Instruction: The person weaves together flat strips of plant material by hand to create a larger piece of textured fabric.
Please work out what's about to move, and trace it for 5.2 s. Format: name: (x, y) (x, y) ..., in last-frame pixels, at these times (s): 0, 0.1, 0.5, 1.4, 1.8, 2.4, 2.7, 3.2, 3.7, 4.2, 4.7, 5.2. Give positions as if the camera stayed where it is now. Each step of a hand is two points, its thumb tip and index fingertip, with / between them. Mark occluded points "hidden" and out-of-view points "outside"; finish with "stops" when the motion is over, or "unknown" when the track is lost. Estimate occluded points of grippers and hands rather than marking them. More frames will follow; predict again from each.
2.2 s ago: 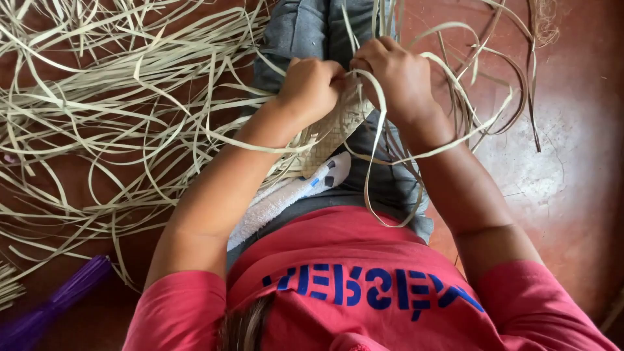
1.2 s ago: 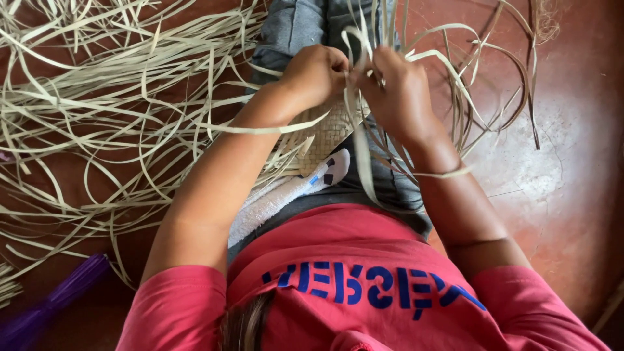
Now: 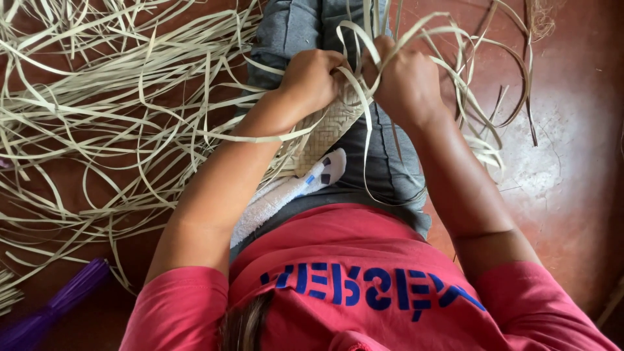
left hand: (345, 74)/(347, 73) (341, 73)/(346, 79) (348, 84)/(346, 86) (343, 84)/(346, 88) (353, 83)/(345, 89) (348, 77)/(340, 89) (343, 82)/(353, 89) (353, 82)/(339, 88) (357, 80)/(357, 85) (354, 81)/(350, 92) (360, 79)/(348, 90) (359, 80)/(352, 90)

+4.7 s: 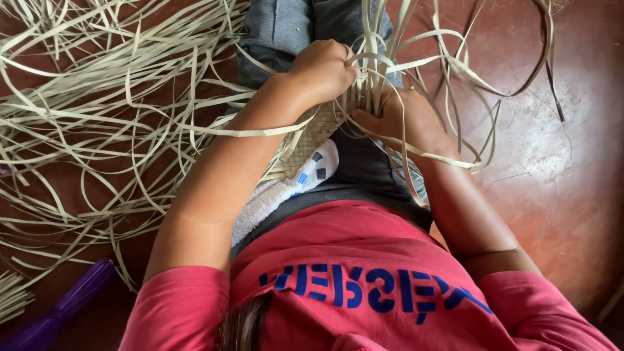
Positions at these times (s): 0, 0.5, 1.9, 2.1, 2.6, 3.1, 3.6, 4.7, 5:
left hand: (356, 69)/(343, 82) (354, 70)/(348, 81) (364, 81)/(355, 82) (365, 80)/(354, 85) (347, 77)/(352, 88) (368, 78)/(354, 86) (369, 78)/(350, 88) (369, 90)/(362, 86) (371, 87)/(367, 83)
right hand: (359, 114)/(372, 108) (369, 73)/(394, 69) (369, 66)/(382, 64) (371, 69)/(383, 64) (364, 102)/(381, 97) (392, 83)/(406, 75) (377, 81)/(400, 78) (385, 52)/(406, 63) (374, 62)/(401, 58)

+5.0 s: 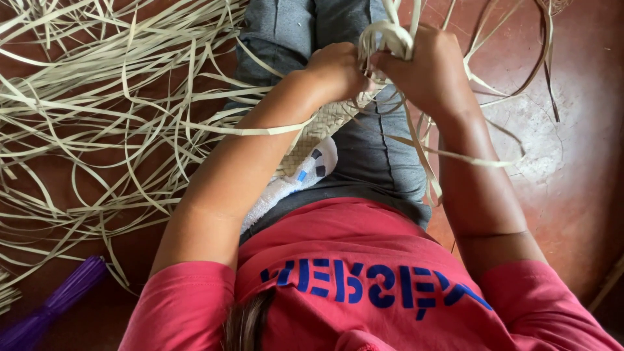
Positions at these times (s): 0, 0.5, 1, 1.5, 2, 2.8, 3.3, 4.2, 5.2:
left hand: (373, 86)/(368, 83) (367, 84)/(363, 89) (370, 71)/(362, 75) (358, 64)/(365, 71) (364, 70)/(364, 74) (353, 76)/(358, 82) (378, 57)/(379, 64) (379, 50)/(375, 56) (375, 55)/(370, 61)
right hand: (377, 62)/(403, 58) (376, 111)/(378, 118) (375, 102)/(369, 98) (386, 85)/(393, 71) (374, 61)/(377, 64) (376, 56)/(377, 60) (383, 64)/(381, 69) (379, 63)/(379, 69) (376, 63)/(375, 72)

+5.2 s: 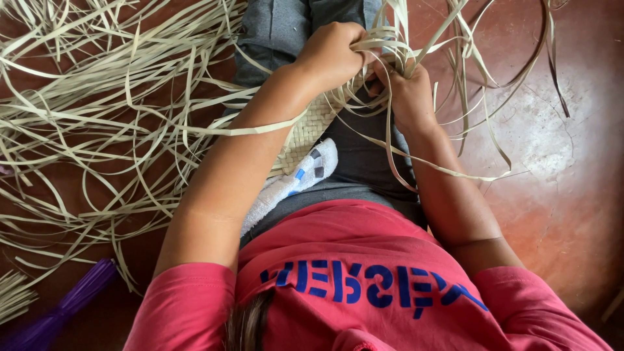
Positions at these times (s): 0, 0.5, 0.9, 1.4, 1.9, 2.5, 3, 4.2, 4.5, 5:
left hand: (373, 53)/(368, 59) (359, 68)/(359, 58) (364, 67)/(358, 61) (359, 61)/(359, 62) (358, 62)/(362, 64) (362, 64)/(363, 65) (374, 60)/(369, 66) (366, 61)/(361, 65) (373, 62)/(362, 44) (360, 23)/(374, 19)
right hand: (374, 61)/(374, 70) (371, 60)/(373, 68) (374, 60)/(380, 70) (374, 62)/(373, 71) (371, 63)/(368, 68) (375, 72)/(375, 72) (382, 62)/(380, 68) (387, 78)/(385, 81) (386, 70)/(384, 67) (374, 100)/(369, 86)

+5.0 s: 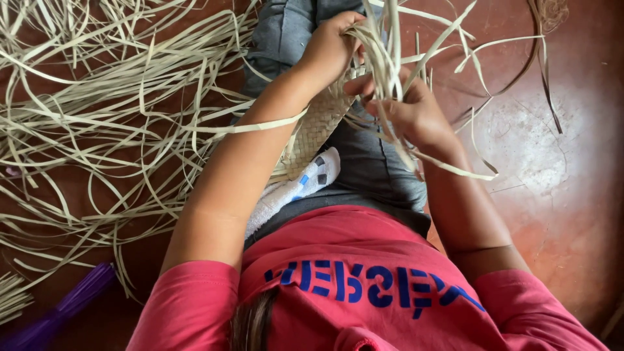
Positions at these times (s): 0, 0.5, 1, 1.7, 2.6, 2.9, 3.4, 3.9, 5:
woven palm-strip mat with loose ends: (323, 117) (307, 122) (299, 127) (311, 138) (317, 126) (307, 130) (297, 129) (313, 120) (307, 130)
left hand: (361, 38)/(374, 34) (296, 98)/(276, 45) (299, 209)/(292, 202) (327, 89)/(329, 43) (346, 19)/outside outside (347, 0)/outside outside outside
right hand: (374, 106)/(369, 93) (368, 83)/(365, 78) (352, 90)/(350, 86) (363, 88)/(354, 77) (406, 77)/(341, 87) (423, 137)/(352, 160) (390, 112)/(390, 85) (400, 218)/(379, 207) (387, 81)/(383, 54)

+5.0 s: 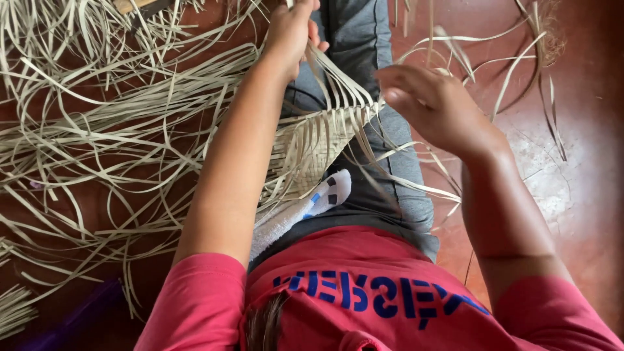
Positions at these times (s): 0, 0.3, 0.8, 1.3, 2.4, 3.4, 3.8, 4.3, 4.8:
left hand: outside/(313, 8) outside/(329, 5) outside (371, 84)/(357, 84) (383, 83)/(371, 88) (380, 86)/(361, 94) (377, 85)/(373, 80) (365, 98)/(368, 99) (364, 96)/(369, 96)
right hand: (388, 98)/(384, 76) (316, 78)/(333, 25) (399, 83)/(395, 76) (363, 119)/(356, 108) (382, 96)/(379, 100) (377, 97)/(374, 102) (375, 97)/(374, 107) (372, 99)/(369, 109) (375, 99)/(369, 105)

